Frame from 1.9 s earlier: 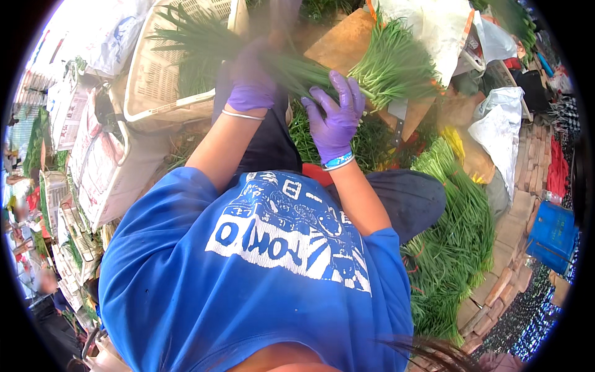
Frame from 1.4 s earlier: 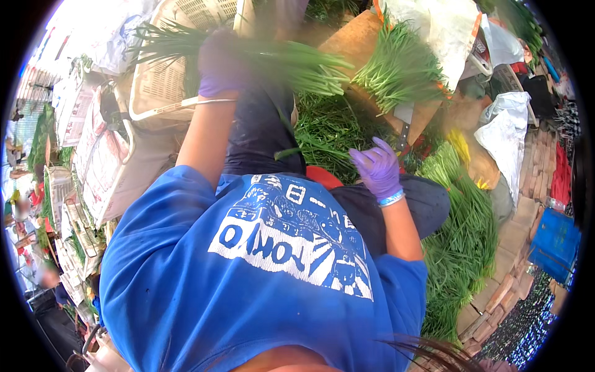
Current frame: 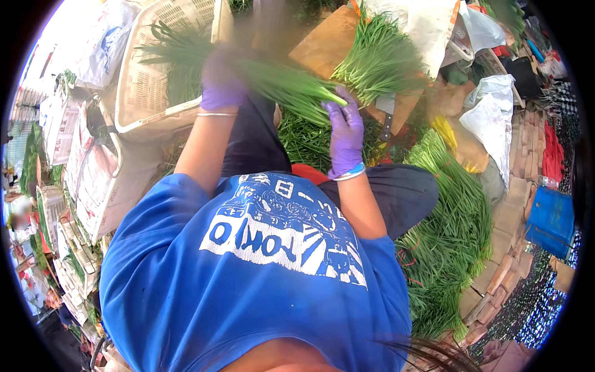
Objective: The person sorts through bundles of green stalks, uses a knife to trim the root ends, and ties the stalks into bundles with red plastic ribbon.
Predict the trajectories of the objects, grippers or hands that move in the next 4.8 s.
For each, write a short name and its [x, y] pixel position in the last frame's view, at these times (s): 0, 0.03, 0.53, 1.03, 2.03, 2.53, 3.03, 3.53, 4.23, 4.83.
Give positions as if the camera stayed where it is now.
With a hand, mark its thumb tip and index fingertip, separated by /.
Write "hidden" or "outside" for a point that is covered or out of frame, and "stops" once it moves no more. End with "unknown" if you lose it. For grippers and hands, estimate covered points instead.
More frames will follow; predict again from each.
bunch of green stalks: [246, 73] [244, 72] [215, 69] [207, 70] [231, 68] [223, 66] [229, 71] [190, 68] [220, 78] [240, 73]
left hand: [237, 53]/[232, 45] [234, 52]/[229, 46] [164, 50]/[166, 22] [157, 61]/[159, 22] [182, 50]/[186, 17] [184, 51]/[189, 10] [197, 45]/[205, 11] [150, 54]/[148, 29] [178, 49]/[182, 19] [246, 50]/[237, 12]
right hand: [334, 107]/[336, 96] [336, 110]/[335, 100] [320, 155]/[322, 124] [309, 137]/[305, 135] [318, 144]/[311, 138] [331, 133]/[341, 104] [318, 116]/[319, 111] [349, 147]/[350, 140] [335, 120]/[335, 109] [312, 121]/[322, 105]

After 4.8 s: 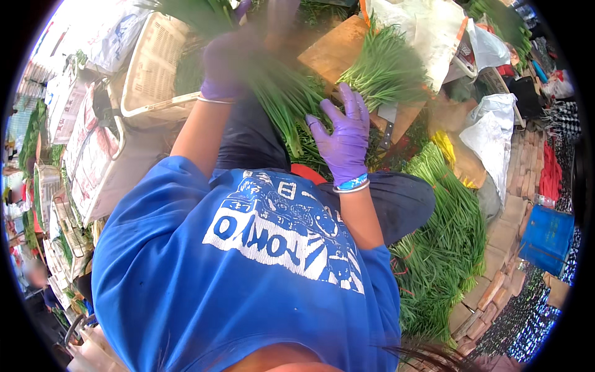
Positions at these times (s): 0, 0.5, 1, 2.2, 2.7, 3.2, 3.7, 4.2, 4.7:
bunch of green stalks: [251, 67] [251, 68] [239, 68] [257, 68] [213, 64] [254, 50] [348, 76] [363, 74] [349, 89]
left hand: [259, 45]/[255, 9] [252, 52]/[259, 17] [236, 44]/[233, 12] [263, 47]/[259, 14] [168, 43]/[179, 10] [252, 13]/outside [370, 68]/[373, 56] [310, 13]/[325, 12] [310, 20]/[317, 1]
right hand: [315, 120]/[326, 105] [315, 124]/[314, 118] [359, 130]/[356, 129] [311, 107]/[315, 96] [363, 174]/[366, 161] [318, 121]/[335, 65] [329, 129]/[305, 120] [331, 135]/[339, 131] [330, 140]/[340, 130]

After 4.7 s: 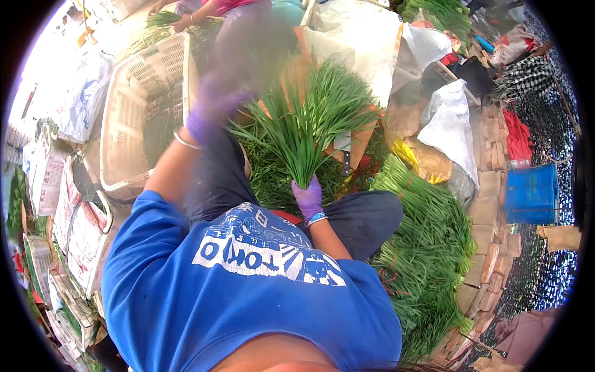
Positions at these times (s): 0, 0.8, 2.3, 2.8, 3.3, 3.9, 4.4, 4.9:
bunch of green stalks: [302, 130] [286, 132] [289, 158] hidden hidden [266, 97] [231, 100] [211, 104]
left hand: [254, 86]/[257, 64] [272, 155]/[277, 127] [261, 198]/[271, 187] [312, 141]/[321, 134] [389, 206]/[398, 209] [269, 160]/[284, 159] [262, 127]/[260, 109] [228, 107]/[230, 101]
right hand: [295, 181]/[303, 170] [299, 184]/[308, 170] [301, 197]/[309, 189] [278, 176]/[280, 162] [304, 140]/[303, 129] [278, 160]/[282, 144] [263, 168]/[274, 139] [284, 169]/[279, 147]

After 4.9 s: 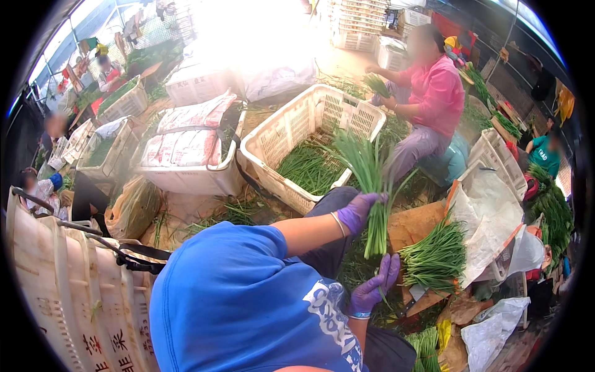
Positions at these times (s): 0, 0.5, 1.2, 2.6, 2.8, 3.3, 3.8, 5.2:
bunch of green stalks: [374, 186] [396, 208] [446, 237] [430, 237] [427, 238] [429, 236] [419, 230] [418, 232]
left hand: [382, 199]/[386, 196] [401, 234]/[406, 220] [375, 230]/[385, 244] [376, 276]/[376, 278] [374, 276]/[376, 279] [375, 276]/[376, 280] [372, 273]/[369, 279] [371, 276]/[370, 281]
right hand: [382, 272]/[390, 255] [374, 257]/[379, 243] [380, 256]/[385, 249] [392, 256]/[393, 244] [393, 257]/[395, 244] [393, 258]/[395, 244] [388, 258]/[388, 245] [389, 254]/[387, 256]

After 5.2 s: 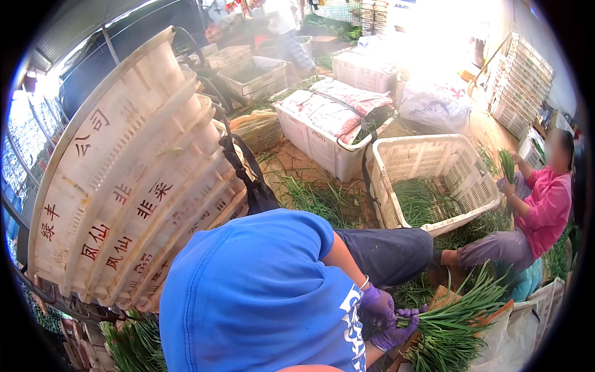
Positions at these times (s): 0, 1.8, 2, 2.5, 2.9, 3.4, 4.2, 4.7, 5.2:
bunch of green stalks: [456, 314] [439, 295] [443, 292] [441, 291] [442, 288] [475, 296] outside [435, 348] [434, 341]
left hand: [391, 321]/[386, 325] [419, 279]/[418, 272] [420, 279]/[417, 271] [419, 278]/[416, 270] [419, 278]/[417, 270] [427, 284]/[440, 265] [395, 333]/[419, 324] [407, 327]/[406, 330] [373, 317]/[377, 322]
right hand: [420, 315]/[417, 315] [405, 298]/[408, 291] [405, 298]/[408, 292] [403, 296]/[407, 289] [402, 297]/[406, 291] [431, 298]/[440, 295] [424, 362]/[432, 364] [407, 338]/[411, 332] [401, 327]/[402, 325]

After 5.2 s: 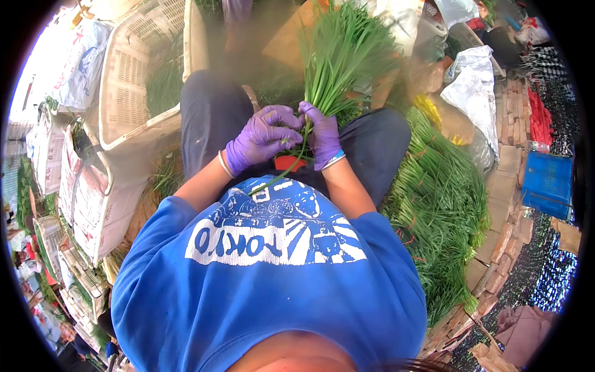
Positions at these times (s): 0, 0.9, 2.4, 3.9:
bunch of green stalks: [337, 65] [323, 63] [350, 51] hidden
black-handled knife: hidden [365, 93] [356, 96] [436, 192]
left hand: [294, 143]/[300, 138] [317, 123]/[314, 101] [353, 50]/[337, 29] [362, 67]/[341, 29]
right hand: [310, 104]/[309, 101] [308, 109]/[317, 99] [355, 107]/[375, 107] [364, 92]/[364, 93]

